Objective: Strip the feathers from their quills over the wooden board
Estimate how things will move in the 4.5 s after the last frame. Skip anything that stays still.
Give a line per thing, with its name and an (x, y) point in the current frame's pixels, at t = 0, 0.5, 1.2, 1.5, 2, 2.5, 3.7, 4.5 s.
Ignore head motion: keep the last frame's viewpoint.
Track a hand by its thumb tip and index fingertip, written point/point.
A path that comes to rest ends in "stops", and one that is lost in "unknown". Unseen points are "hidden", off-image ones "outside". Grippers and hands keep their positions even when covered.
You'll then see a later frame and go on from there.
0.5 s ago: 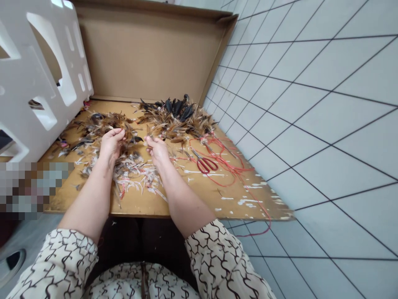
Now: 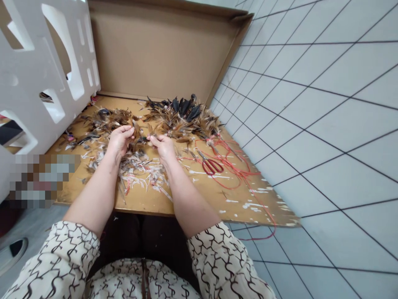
clump of brown and black feathers: (137, 135) (135, 134) (119, 131) (126, 131) hidden hidden hidden hidden
left hand: (137, 129)/(132, 129) (135, 129)/(131, 129) (113, 120)/(109, 122) (123, 127)/(123, 123) (137, 140)/(139, 141) (139, 131)/(134, 132) (152, 141)/(149, 143) (151, 141)/(147, 141)

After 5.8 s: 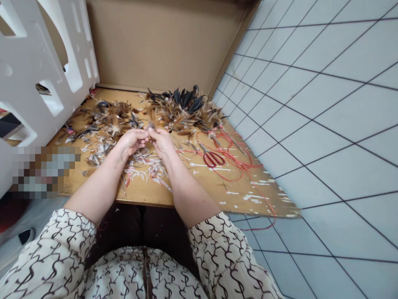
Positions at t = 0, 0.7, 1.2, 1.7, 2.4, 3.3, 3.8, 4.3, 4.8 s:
small bunch of brown feathers: (151, 128) (156, 128) (158, 126) (160, 125) (149, 134) (165, 125) (155, 126) (158, 125) (158, 125)
left hand: (153, 134)/(147, 136) (128, 138)/(134, 130) (133, 128)/(135, 128) (139, 132)/(140, 132) (139, 131)/(141, 130) (141, 125)/(137, 126) (145, 130)/(143, 130) stops
right hand: (145, 128)/(147, 132) (150, 127)/(151, 129) (152, 126)/(153, 129) (154, 126)/(155, 133) (145, 134)/(148, 140) (160, 125)/(159, 130) (149, 126)/(150, 130) (154, 127)/(154, 127) (153, 126)/(155, 127)

